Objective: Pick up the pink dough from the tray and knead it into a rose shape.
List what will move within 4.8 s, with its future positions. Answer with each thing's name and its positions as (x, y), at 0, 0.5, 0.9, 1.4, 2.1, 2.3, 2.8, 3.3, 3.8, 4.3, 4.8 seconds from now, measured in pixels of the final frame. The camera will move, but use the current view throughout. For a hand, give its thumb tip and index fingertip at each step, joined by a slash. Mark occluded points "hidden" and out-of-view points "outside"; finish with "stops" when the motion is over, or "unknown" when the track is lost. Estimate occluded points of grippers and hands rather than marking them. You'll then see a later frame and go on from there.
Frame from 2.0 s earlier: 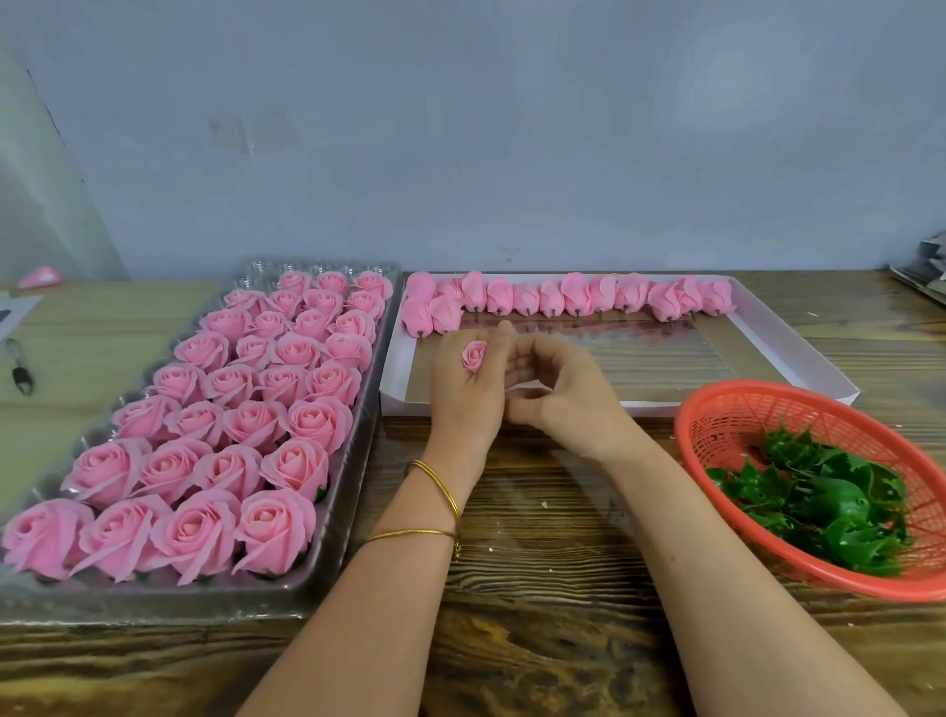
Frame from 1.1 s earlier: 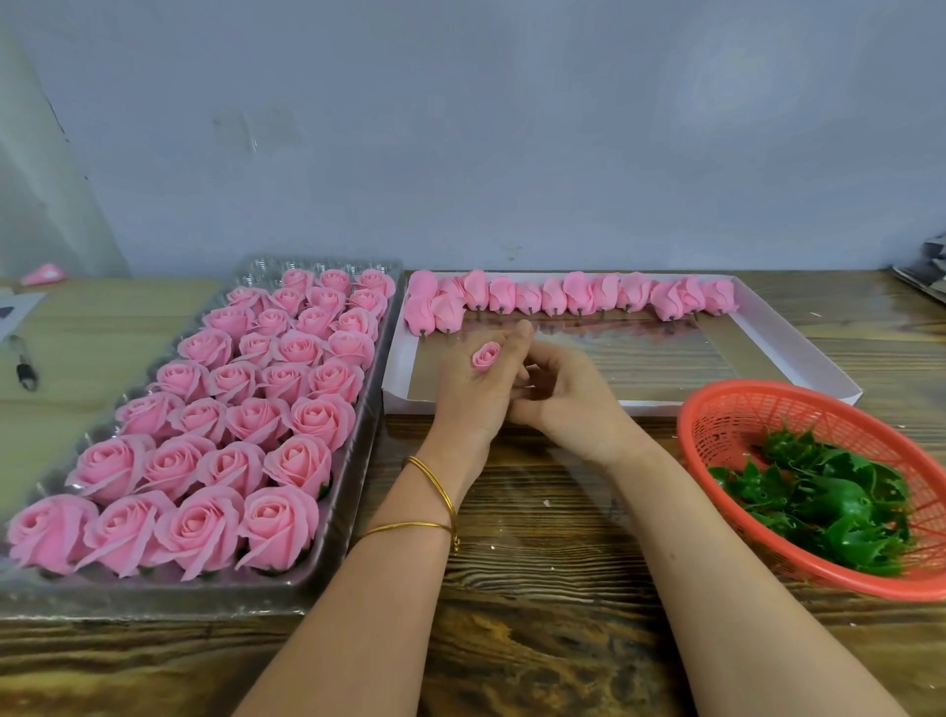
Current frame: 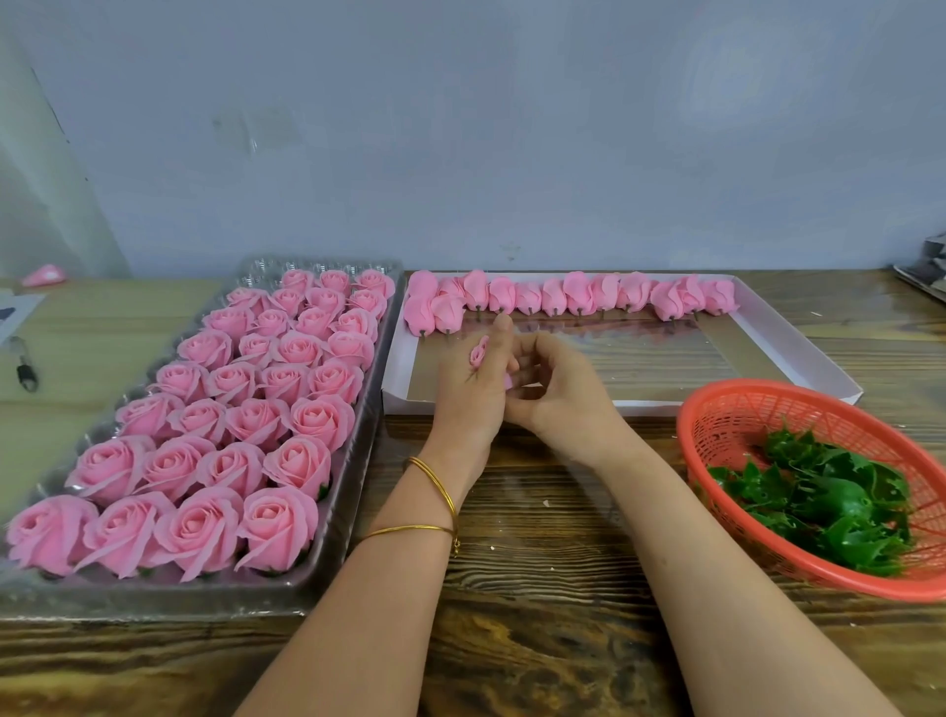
left hand: (502, 307)/(514, 359) (537, 339)/(535, 359) (513, 320)/(527, 354) (532, 332)/(534, 364) (524, 328)/(534, 349) (524, 329)/(535, 342) (528, 333)/(537, 363) (535, 337)/(539, 371) (534, 341)/(535, 369) (510, 325)/(514, 365) (522, 318)/(540, 350)
right hand: (486, 402)/(496, 366) (500, 396)/(481, 356) (487, 405)/(497, 371) (493, 392)/(479, 361) (496, 394)/(480, 362) (493, 396)/(477, 369) (498, 341)/(506, 325) (489, 355)/(500, 326) (491, 356)/(495, 333) (530, 361)/(510, 343) (491, 396)/(493, 363)

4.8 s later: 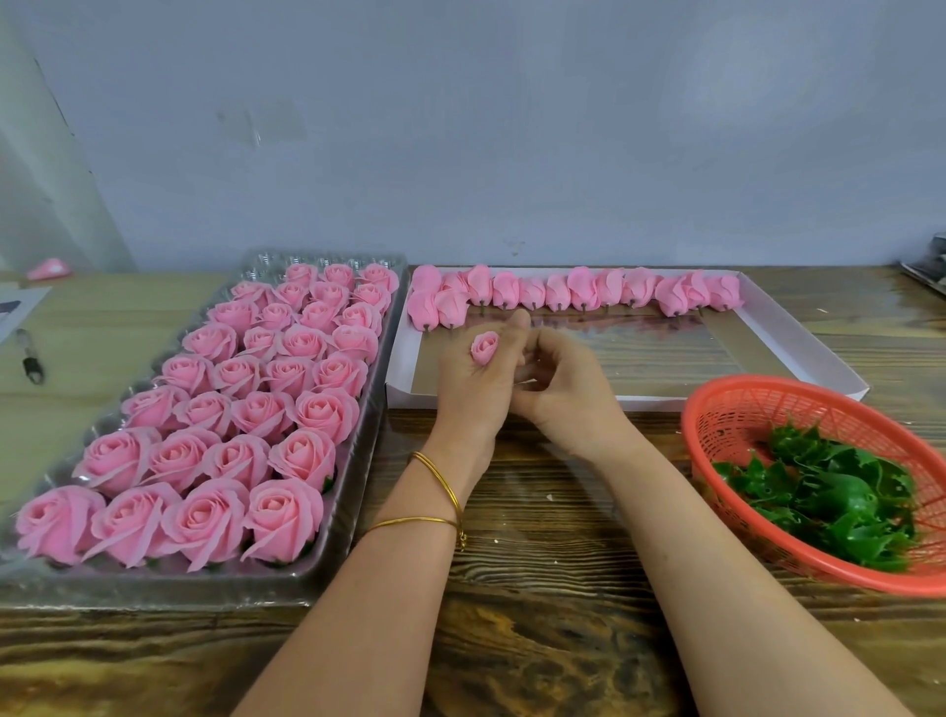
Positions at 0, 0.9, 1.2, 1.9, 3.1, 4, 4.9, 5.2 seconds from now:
left hand: (527, 312)/(544, 344) (517, 317)/(530, 350) (530, 318)/(531, 356) (513, 303)/(526, 356) (528, 319)/(532, 358) (521, 320)/(519, 365) (522, 322)/(536, 343) (523, 329)/(533, 366)
right hand: (495, 390)/(497, 357) (490, 395)/(497, 365) (498, 394)/(490, 362) (492, 394)/(493, 362) (495, 395)/(486, 375) (489, 393)/(477, 368) (508, 384)/(493, 357) (505, 334)/(519, 336)

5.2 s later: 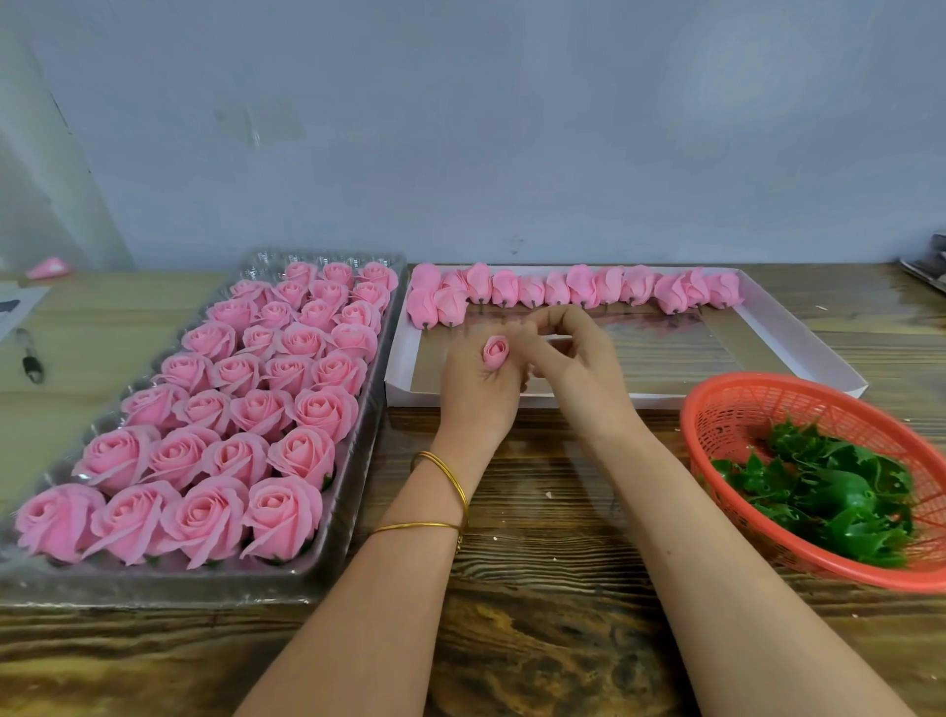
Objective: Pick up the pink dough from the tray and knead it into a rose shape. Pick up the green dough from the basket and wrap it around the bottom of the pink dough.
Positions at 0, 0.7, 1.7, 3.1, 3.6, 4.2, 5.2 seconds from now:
left hand: (522, 327)/(532, 364) (531, 330)/(539, 367) (512, 307)/(526, 351) (522, 315)/(537, 330) (527, 327)/(531, 361) (527, 327)/(526, 372) (519, 323)/(506, 373)
right hand: (504, 332)/(518, 334) (492, 351)/(505, 340) (489, 392)/(497, 363) (505, 382)/(487, 367) (489, 343)/(508, 354) (514, 324)/(519, 336) (718, 483)/(705, 460)

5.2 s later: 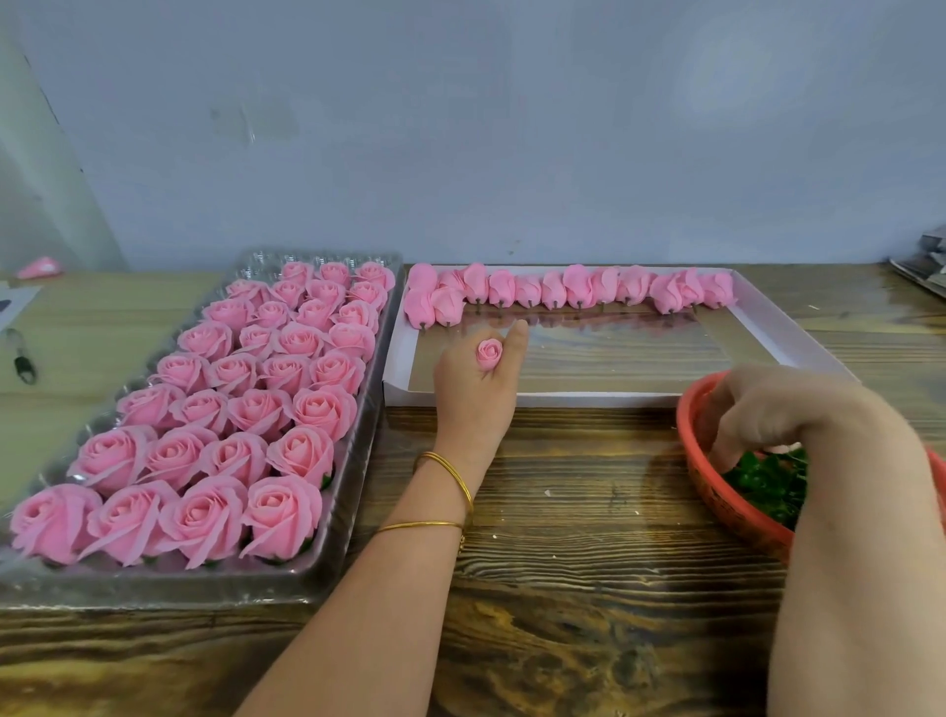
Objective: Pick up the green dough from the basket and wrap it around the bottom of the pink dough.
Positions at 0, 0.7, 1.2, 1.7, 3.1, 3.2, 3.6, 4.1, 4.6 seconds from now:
pink rose bud: (489, 353) (488, 353) (487, 353) (489, 353) (479, 350) (471, 346) (463, 350) (470, 353) (477, 355)
green rose calyx: hidden hidden hidden (721, 406) (566, 350) (555, 353) (535, 360) (514, 369) (499, 376)
left hand: (517, 322)/(504, 371) (517, 318)/(507, 369) (517, 318)/(507, 368) (517, 320)/(503, 369) (499, 311)/(499, 368) (491, 310)/(505, 366) (468, 303)/(499, 346) stops
right hand: (714, 480)/(701, 458) (717, 457)/(695, 450) (722, 456)/(689, 446) (725, 431)/(697, 430) (563, 328)/(528, 322) (555, 339)/(524, 322) (532, 381)/(520, 328) (515, 394)/(502, 334) (501, 397)/(494, 342)

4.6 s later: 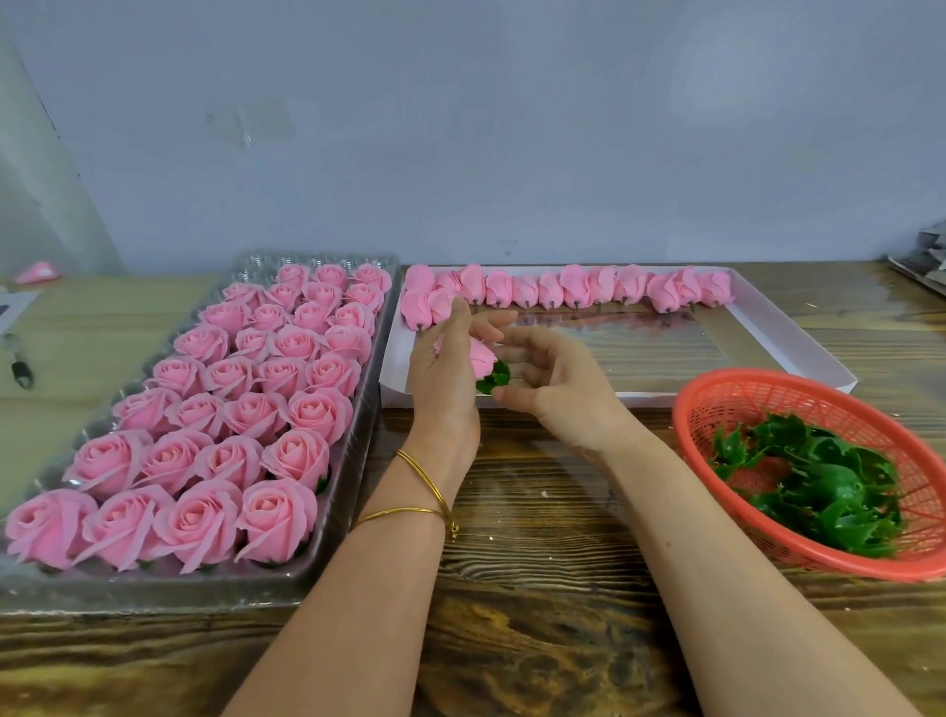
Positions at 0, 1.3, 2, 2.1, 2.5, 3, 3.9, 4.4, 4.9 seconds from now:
left hand: (462, 300)/(495, 342) (466, 298)/(500, 348) (468, 297)/(508, 344) (470, 298)/(507, 344) (475, 299)/(508, 347) (467, 299)/(512, 323) stops
right hand: (497, 398)/(490, 343) (503, 391)/(485, 357) (490, 382)/(492, 358) (489, 385)/(491, 358) (490, 381)/(488, 362) (501, 373)/(485, 357) (493, 374)/(486, 357) (488, 389)/(492, 359) (495, 374)/(484, 360)

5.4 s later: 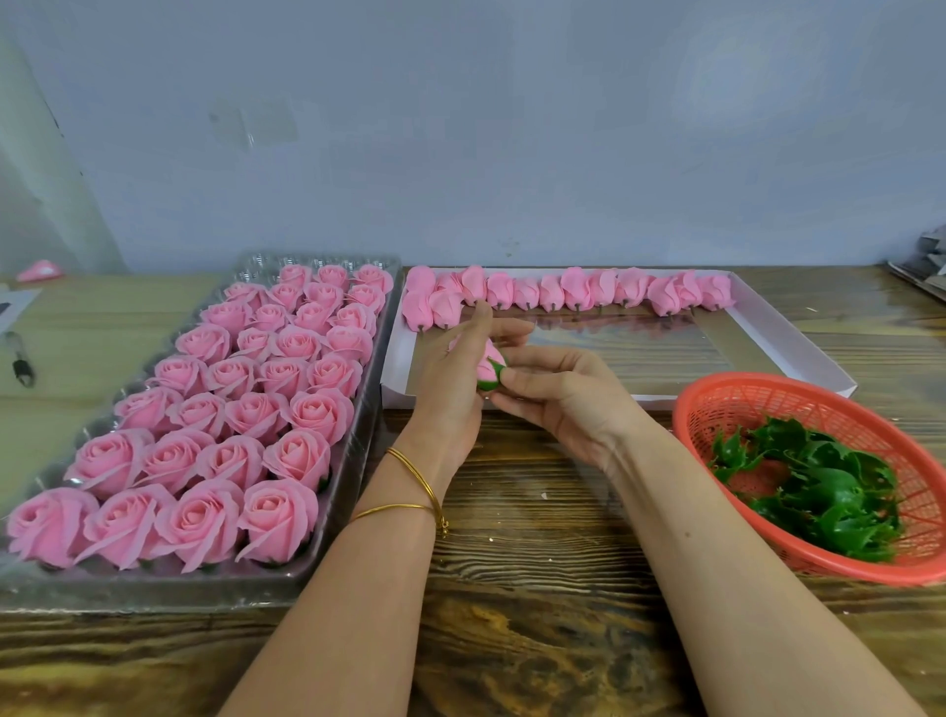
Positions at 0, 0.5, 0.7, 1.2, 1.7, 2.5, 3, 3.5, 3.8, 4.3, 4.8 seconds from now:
pink rose bud: (486, 361) (488, 361) (491, 362) (492, 360) (495, 344) (477, 344) (503, 357) (499, 355) (490, 347) (492, 353) (512, 364)
left hand: (489, 300)/(531, 328) (494, 302)/(536, 333) (505, 304)/(542, 341) (522, 316)/(547, 331) (556, 359)/(537, 341) (525, 328)/(523, 330) (535, 340)/(535, 349) (514, 339)/(526, 350) (487, 349)/(482, 331) (524, 338)/(514, 324) (550, 377)/(544, 371)
right hand: (498, 380)/(483, 360) (495, 385)/(482, 363) (498, 384)/(479, 360) (494, 393)/(481, 365) (507, 388)/(482, 349) (500, 382)/(484, 340) (516, 315)/(505, 327) (464, 320)/(457, 345) (453, 335)/(447, 346) (493, 279)/(466, 311) (485, 325)/(474, 353)

